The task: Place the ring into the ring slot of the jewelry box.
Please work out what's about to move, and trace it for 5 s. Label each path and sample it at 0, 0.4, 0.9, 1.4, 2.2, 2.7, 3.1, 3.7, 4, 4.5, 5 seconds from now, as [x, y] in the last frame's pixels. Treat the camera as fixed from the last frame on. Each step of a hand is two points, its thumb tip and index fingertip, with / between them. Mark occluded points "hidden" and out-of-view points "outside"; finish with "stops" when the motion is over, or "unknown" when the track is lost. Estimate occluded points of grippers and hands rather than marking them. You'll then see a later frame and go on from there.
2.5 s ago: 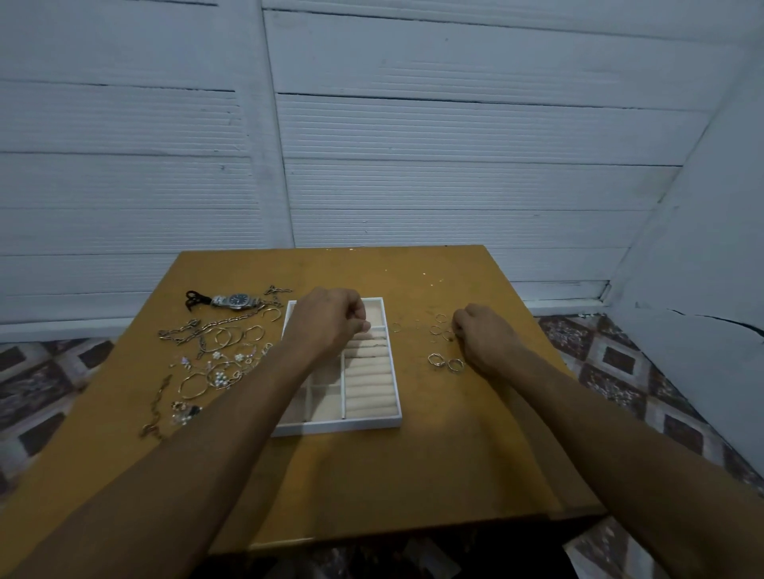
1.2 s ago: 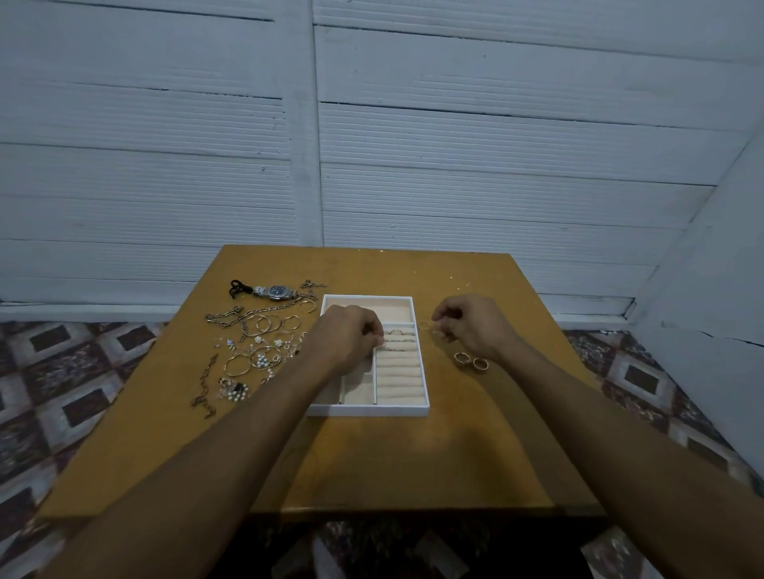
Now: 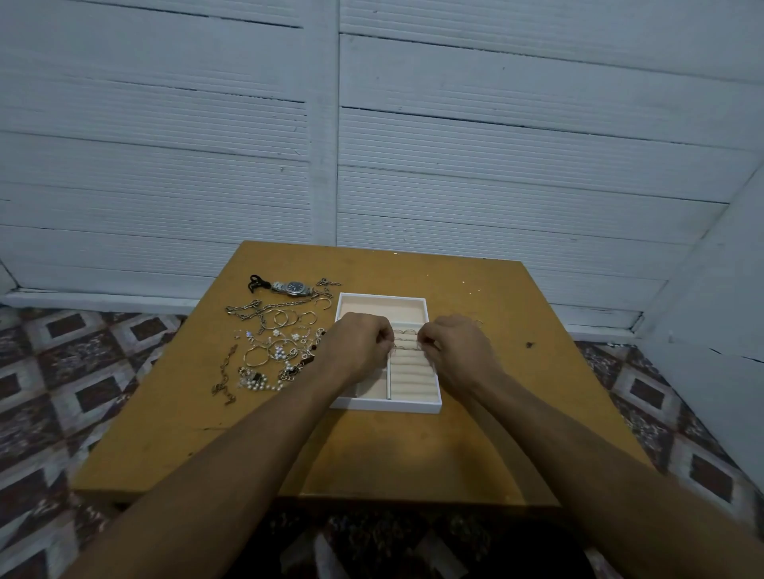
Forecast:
left hand: [389, 340]/[391, 342] [391, 341]/[394, 342] [396, 339]/[397, 341] [399, 350]/[401, 347] [412, 354]/[410, 349] [477, 340]/[461, 331] [471, 333]/[464, 325] [463, 330]/[457, 322] [464, 342]/[454, 329] [460, 339]/[455, 329] [458, 328]/[447, 323]
right hand: [426, 338]/[422, 339] [424, 351]/[419, 342] [449, 344]/[434, 336] [470, 349]/[458, 340] [484, 343]/[476, 335] [519, 355]/[511, 344] [530, 361]/[520, 348] [514, 346]/[504, 337] [496, 338]/[492, 334] [488, 334]/[486, 330] [484, 339]/[485, 337]

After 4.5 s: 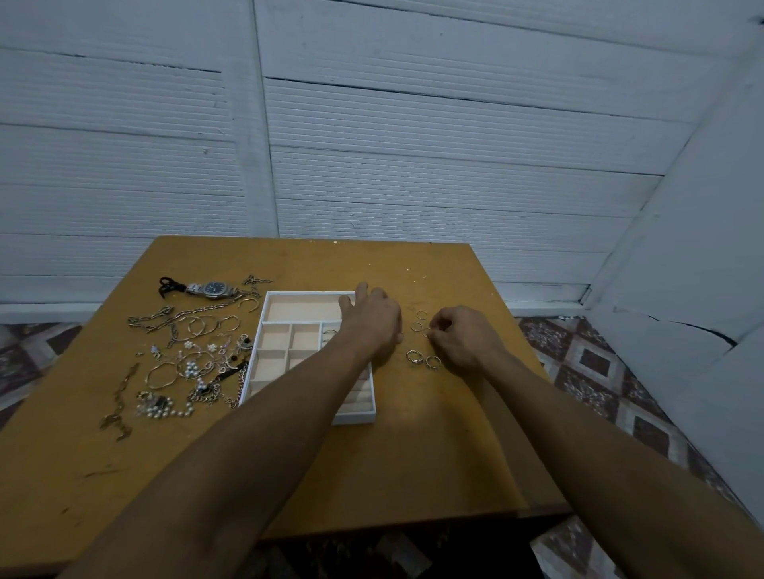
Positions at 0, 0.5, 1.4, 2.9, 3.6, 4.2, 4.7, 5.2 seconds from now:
thin gold ring: [430, 333] [428, 335] [385, 357] [360, 351] [354, 355] hidden hidden hidden
left hand: [401, 334]/[397, 323] [396, 324]/[383, 319] [341, 349]/[342, 348] [327, 352]/[347, 340] [312, 346]/[328, 333] [319, 346]/[333, 334] [410, 357]/[408, 340] [425, 358]/[419, 347]
right hand: [431, 326]/[430, 321] [427, 331]/[429, 329] [395, 350]/[390, 353] [375, 343]/[364, 351] [360, 349]/[355, 349] [361, 359]/[346, 347] [453, 348]/[439, 328] [441, 358]/[441, 339]

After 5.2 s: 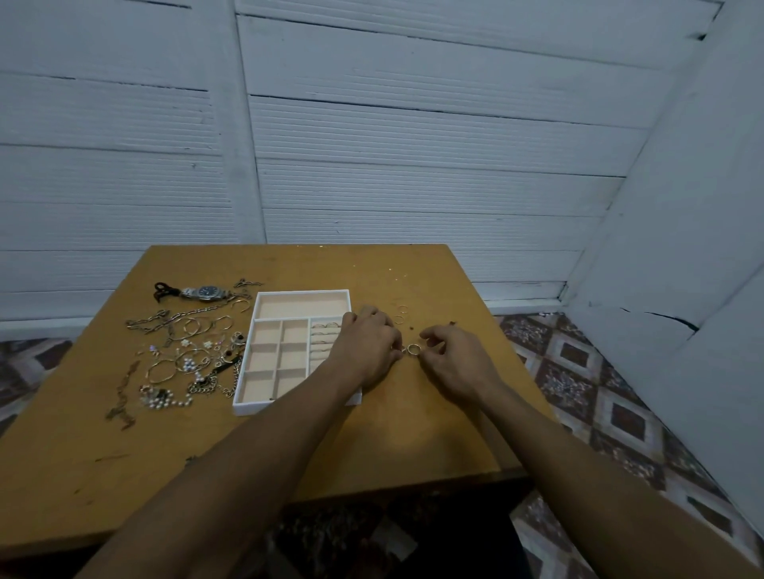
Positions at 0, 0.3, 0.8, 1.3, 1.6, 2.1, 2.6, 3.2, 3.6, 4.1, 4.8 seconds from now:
chunky ornate ring: [401, 350] [402, 338] [358, 332] [321, 330] [316, 337] [307, 348] [313, 347] [318, 354] hidden hidden hidden
chunky metal ring: [414, 350] [414, 350] [413, 350] [415, 349] [406, 352] [366, 345] [359, 353] [364, 355] [365, 356] [364, 354] [344, 354]
left hand: [406, 345]/[401, 337] [402, 332]/[397, 331] [349, 316]/[364, 309] [325, 326]/[335, 326] [315, 327]/[320, 330] [306, 336]/[306, 334] [315, 339]/[317, 327] [318, 350]/[322, 340] [319, 351]/[325, 344] [322, 349]/[330, 346] [321, 354]/[319, 348]
right hand: [420, 345]/[420, 328] [416, 345]/[419, 333] [410, 345]/[413, 340] [411, 347]/[414, 345] [403, 352]/[406, 349] [376, 343]/[375, 341] [374, 351]/[366, 350] [377, 351]/[371, 350] [375, 351]/[368, 348] [374, 349]/[368, 348] [355, 347]/[343, 349]

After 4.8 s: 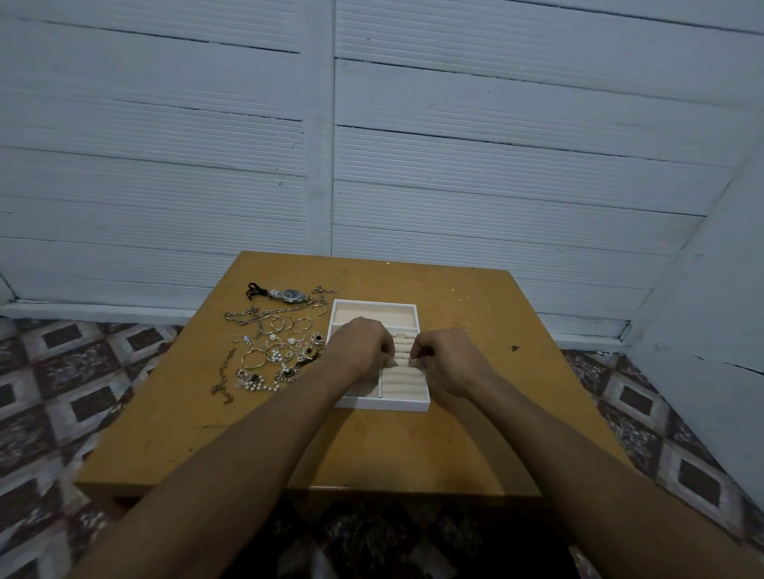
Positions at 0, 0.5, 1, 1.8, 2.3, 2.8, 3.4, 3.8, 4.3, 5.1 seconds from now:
thin gold ring: hidden hidden hidden hidden hidden hidden [426, 338] [393, 352] [390, 364] [393, 372]
thin gold ring: hidden hidden hidden hidden hidden hidden hidden hidden [467, 345] [429, 362]
left hand: [392, 361]/[390, 355] [394, 359]/[392, 354] [396, 358]/[393, 352] [425, 335]/[419, 335] [426, 319]/[421, 312] [422, 327]/[419, 314] [427, 330]/[423, 329] [394, 345]/[393, 343] [392, 355]/[390, 353] [394, 364]/[397, 356]
right hand: [425, 358]/[413, 359] [419, 361]/[409, 360] [417, 359]/[405, 358] [472, 349]/[465, 340] [503, 360]/[497, 357] [497, 365]/[489, 360] [477, 347]/[474, 343] [464, 334]/[461, 333] [471, 341]/[471, 340] [437, 357]/[428, 355]

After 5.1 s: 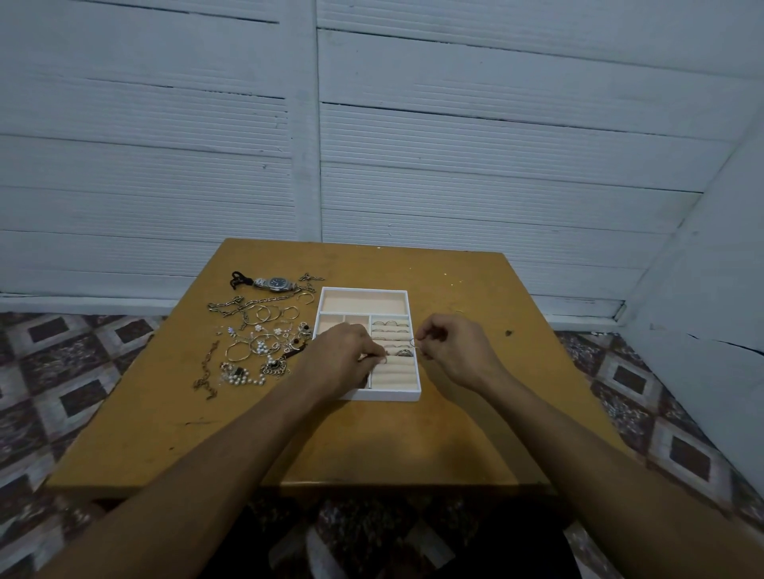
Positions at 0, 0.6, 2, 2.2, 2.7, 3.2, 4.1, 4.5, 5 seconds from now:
thin gold ring: [420, 351] [408, 356] [405, 363] stops
thin gold ring: hidden hidden hidden hidden [458, 309] [458, 314] [452, 324] [453, 327] [448, 336]
left hand: [384, 353]/[387, 345] [372, 355]/[387, 345] [386, 349]/[392, 328] [406, 339]/[407, 320] [440, 316]/[435, 303] [439, 314]/[435, 307] [420, 306]/[415, 299] [385, 325]/[380, 322] [381, 339]/[376, 339]
right hand: [429, 345]/[419, 344] [421, 348]/[409, 353] [423, 347]/[410, 338] [437, 337]/[429, 325] [462, 318]/[464, 303] [462, 312]/[461, 314] [451, 319]/[449, 316] [456, 325]/[454, 323] [456, 330]/[448, 331]

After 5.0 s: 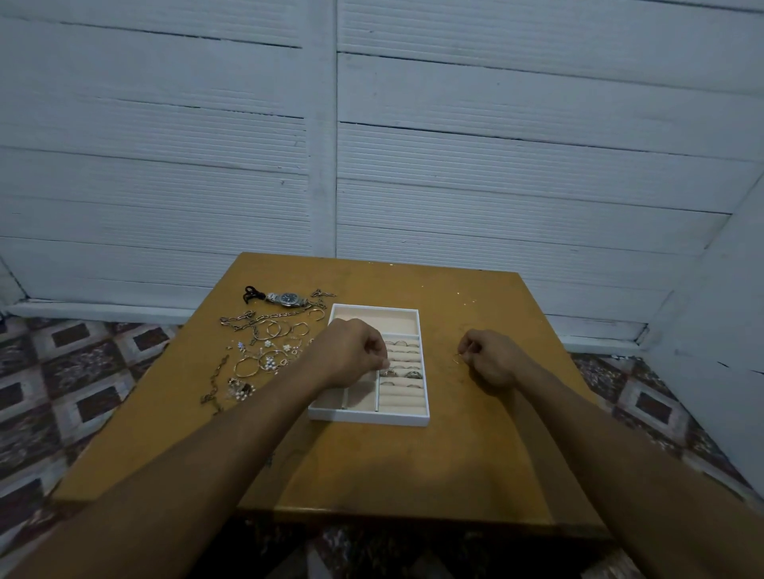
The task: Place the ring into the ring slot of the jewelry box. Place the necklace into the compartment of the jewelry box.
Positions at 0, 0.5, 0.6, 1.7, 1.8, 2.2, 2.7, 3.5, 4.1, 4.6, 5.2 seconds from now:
thin gold ring: [460, 359] [455, 369] [448, 372] [413, 390] [413, 391] [410, 392] hidden hidden hidden hidden hidden
pearl necklace with dark beads: [241, 390] [241, 390] [241, 390] [241, 390] [241, 390] [241, 390] [241, 390] [241, 390] [241, 390] [248, 393] [271, 377]
left hand: [389, 362]/[385, 361] [390, 364]/[387, 363] [391, 362]/[387, 364] [376, 395]/[395, 380] [372, 395]/[395, 380] [375, 388]/[384, 376] [377, 390]/[370, 384] [330, 394]/[333, 379] [215, 404]/[222, 390] [218, 347]/[227, 347] [229, 311]/[280, 326]
right hand: [467, 354]/[459, 354] [457, 365]/[461, 362] [450, 366]/[454, 364] [423, 381]/[416, 383] [422, 381]/[412, 386] [419, 387]/[410, 390] [419, 392]/[406, 381] [362, 390]/[347, 375] [254, 393]/[256, 390] [257, 373]/[263, 376] [272, 339]/[274, 343]

